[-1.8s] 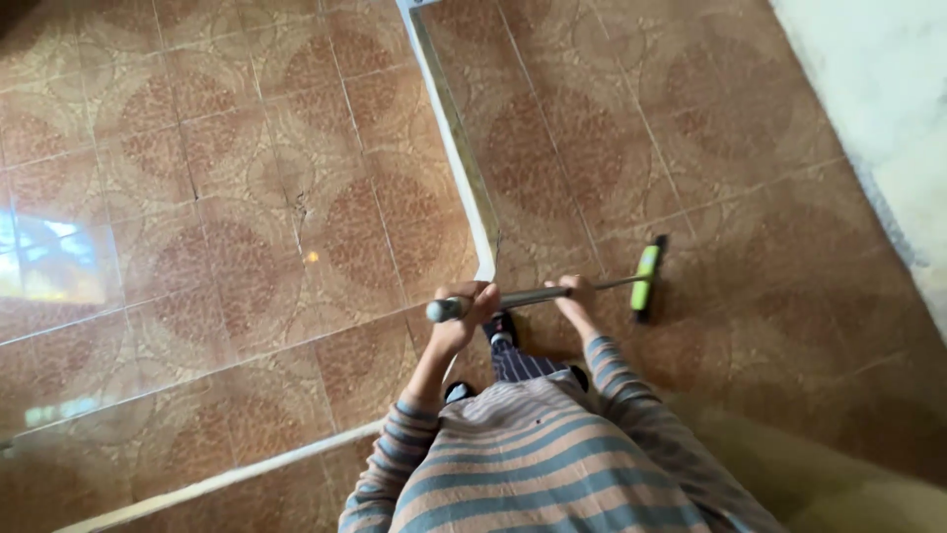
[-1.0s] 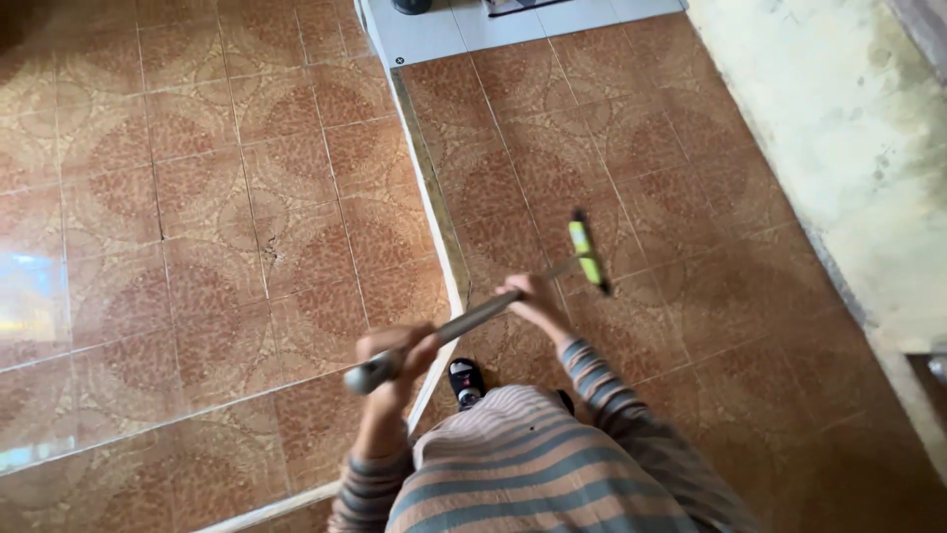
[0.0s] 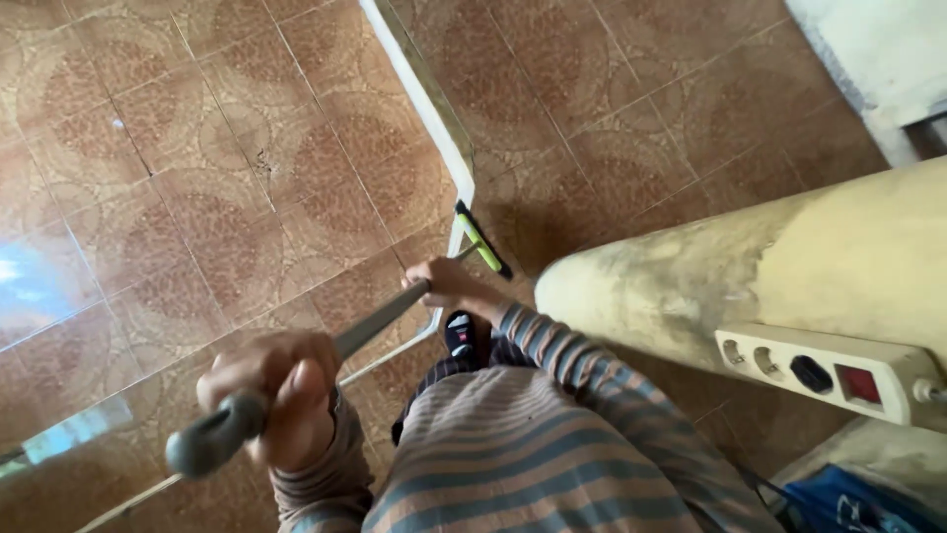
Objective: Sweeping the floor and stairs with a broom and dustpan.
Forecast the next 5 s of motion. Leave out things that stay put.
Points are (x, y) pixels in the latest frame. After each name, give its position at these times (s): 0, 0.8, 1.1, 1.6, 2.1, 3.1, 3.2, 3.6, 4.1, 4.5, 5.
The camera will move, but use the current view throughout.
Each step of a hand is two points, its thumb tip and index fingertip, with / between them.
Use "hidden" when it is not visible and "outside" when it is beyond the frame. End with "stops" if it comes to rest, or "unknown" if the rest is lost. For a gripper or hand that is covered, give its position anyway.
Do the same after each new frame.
broom with grey handle and green head: (402, 301) (455, 441) (485, 515) (469, 509) outside outside outside outside outside (816, 491) outside
left hand: (301, 357)/(296, 372) outside outside outside outside outside outside outside outside outside/(797, 532) outside
right hand: (407, 284)/(411, 284) (429, 383)/(446, 384) (458, 446)/(478, 446) (437, 436)/(451, 440) (493, 487)/(500, 494) (474, 500)/(483, 507) (513, 501)/(519, 504) (637, 466)/(645, 477) (687, 489)/(691, 490) (782, 453)/(794, 466) (691, 480)/(689, 483)

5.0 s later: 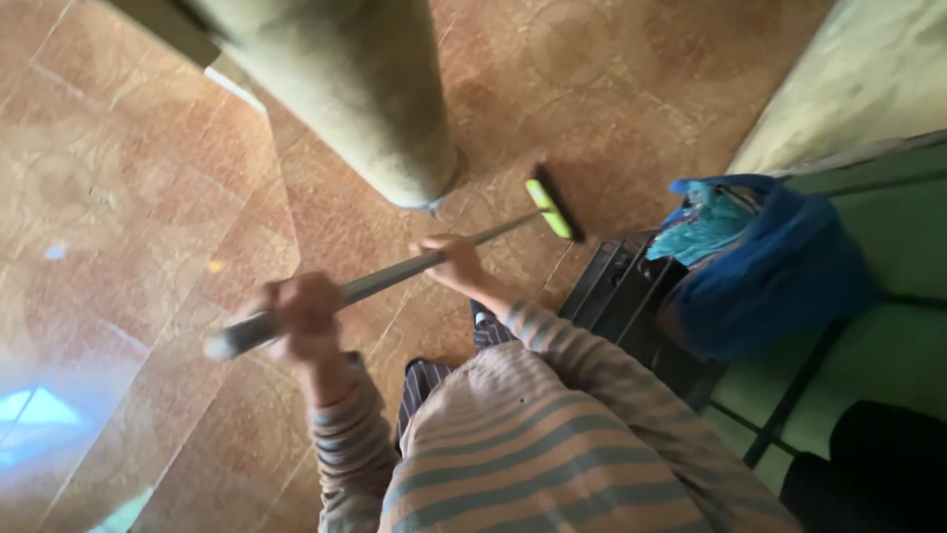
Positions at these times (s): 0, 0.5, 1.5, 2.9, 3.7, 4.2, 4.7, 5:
broom with grey handle and green head: (417, 265) (390, 332) (208, 504) (244, 490) outside (273, 498) outside outside
left hand: (292, 301)/(303, 304) (290, 408)/(297, 423) outside outside outside outside outside outside
right hand: (413, 250)/(423, 255) (399, 306)/(413, 307) (254, 435)/(272, 431) (293, 431)/(306, 437) outside (309, 445)/(329, 444) (242, 503)/(256, 494) (185, 519)/(196, 512)

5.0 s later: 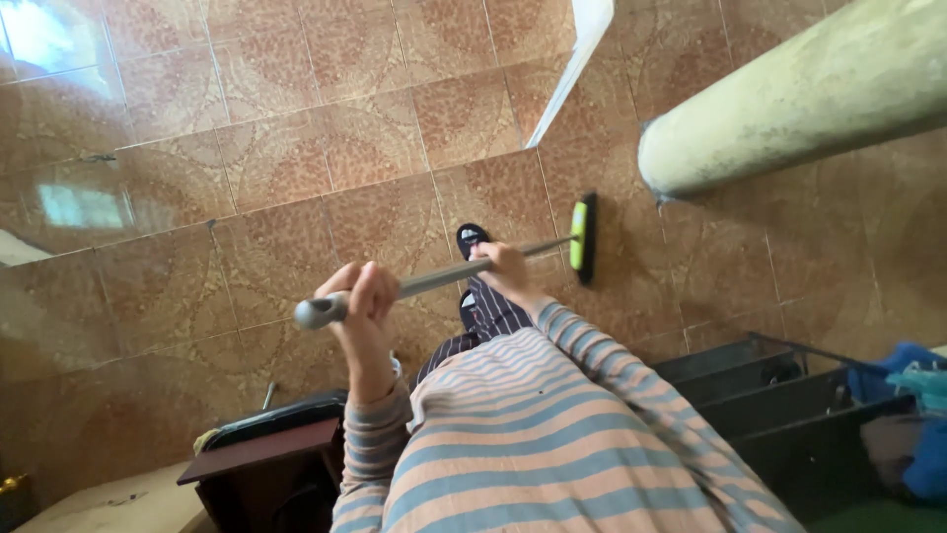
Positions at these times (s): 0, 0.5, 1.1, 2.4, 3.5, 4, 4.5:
broom with grey handle and green head: (462, 271) (376, 173) (499, 130) (344, 228) (338, 301) (341, 308) (440, 310)
left hand: (370, 264)/(364, 301) (212, 188)/(220, 221) (429, 96)/(433, 127) (184, 253)/(210, 290) (215, 299)/(200, 346) (169, 349)/(150, 397) (364, 261)/(363, 289)
right hand: (471, 254)/(477, 256) (386, 171)/(400, 178) (506, 144)/(519, 153) (376, 215)/(381, 215) (363, 275)/(369, 275) (373, 279)/(392, 291) (460, 303)/(469, 312)

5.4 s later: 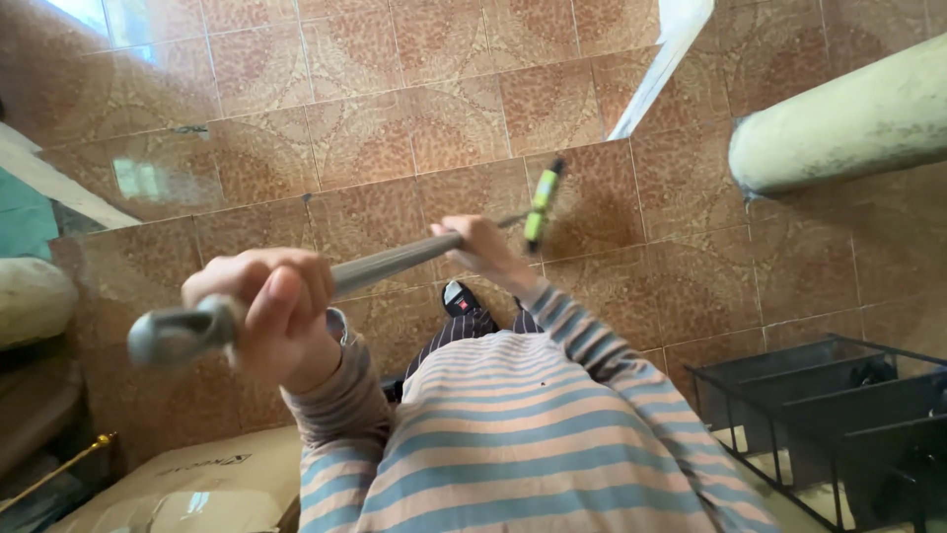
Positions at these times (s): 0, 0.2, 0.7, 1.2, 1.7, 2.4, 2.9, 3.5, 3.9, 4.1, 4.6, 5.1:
broom with grey handle and green head: (423, 250) (480, 254) (422, 216) (394, 128) (366, 131) (287, 203) (114, 209) (236, 245) (208, 235) (129, 199) (163, 246) (93, 258)
left hand: (293, 271)/(281, 321) (387, 231)/(379, 265) (343, 167)/(331, 207) (255, 32)/(238, 90) (244, 51)/(236, 87) (122, 150)/(108, 187) outside (50, 200)/(36, 233) (21, 173)/(1, 221) outside outside outside
right hand: (438, 235)/(452, 247) (495, 261)/(498, 258) (438, 217)/(442, 224) (431, 151)/(434, 158) (399, 161)/(410, 163) (341, 221)/(351, 220) (207, 217)/(215, 219) (306, 244)/(317, 259) (283, 241)/(291, 244) (204, 177)/(226, 193) (255, 252)/(258, 236) (187, 267)/(192, 249)

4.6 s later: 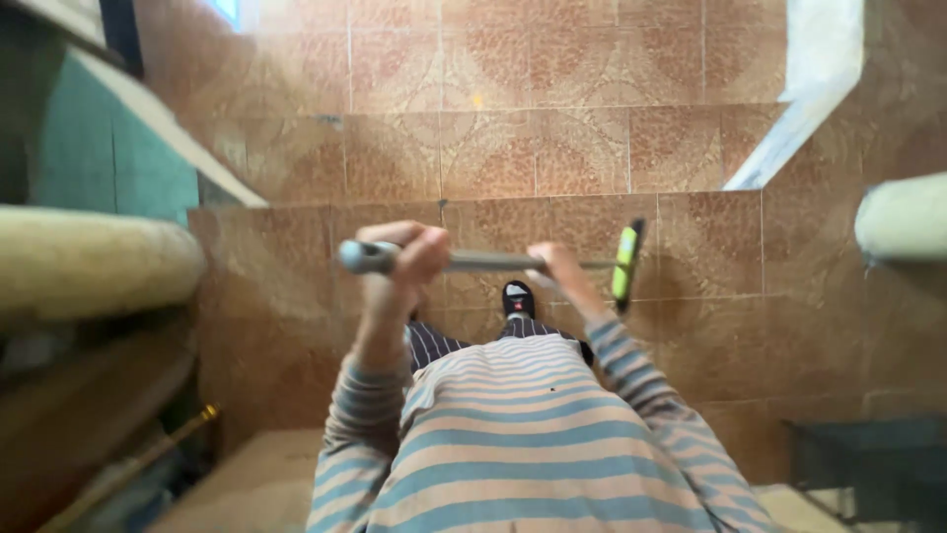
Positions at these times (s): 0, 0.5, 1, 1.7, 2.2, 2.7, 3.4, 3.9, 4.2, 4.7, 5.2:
broom with grey handle and green head: (506, 262) (395, 257) (273, 221) (344, 209) (363, 253) (310, 228) (433, 271) (346, 174) (295, 199) (370, 260) (269, 196)
left hand: (438, 233)/(434, 261) (302, 209)/(298, 232) (25, 176)/(23, 200) (207, 144)/(171, 173) (229, 137)/(216, 167) (184, 199)/(164, 229) (359, 195)/(335, 220) (230, 173)/(208, 199) (29, 171)/(16, 204) (280, 181)/(257, 210) (98, 222)/(120, 257)
right hand: (524, 269)/(530, 254) (425, 269)/(432, 253) (331, 221)/(341, 227) (379, 210)/(383, 219) (389, 264)/(405, 270) (351, 234)/(360, 231) (461, 274)/(462, 282) (384, 161)/(391, 174) (351, 190)/(363, 205) (409, 270)/(414, 274) (323, 167)/(339, 174)

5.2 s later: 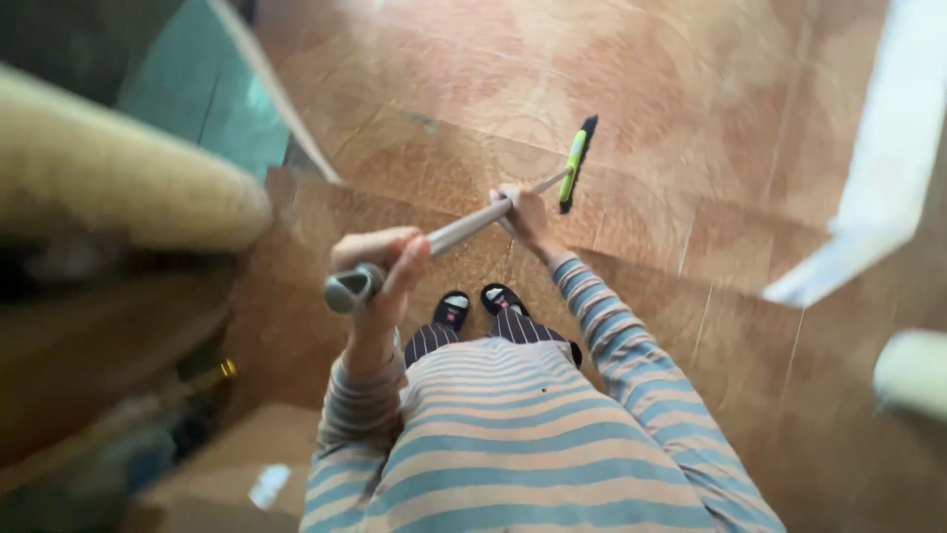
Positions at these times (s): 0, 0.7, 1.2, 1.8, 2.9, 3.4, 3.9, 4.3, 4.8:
broom with grey handle and green head: (479, 219) (419, 194) (455, 239) (493, 240) (426, 263) (398, 172) (375, 171) (370, 117) (399, 9)
left hand: (422, 231)/(417, 265) (434, 281)/(346, 267) (444, 217)/(449, 224) (483, 235)/(488, 237) (414, 255)/(414, 263) (413, 173)/(410, 175) (382, 195)/(382, 190) (400, 135)/(392, 138) (423, 50)/(420, 49)
right hand: (489, 191)/(499, 201) (378, 249)/(396, 239) (452, 197)/(484, 219) (549, 180)/(582, 193) (456, 240)/(487, 244) (371, 142)/(393, 167) (393, 97)/(423, 128) (333, 52)/(348, 55) outside

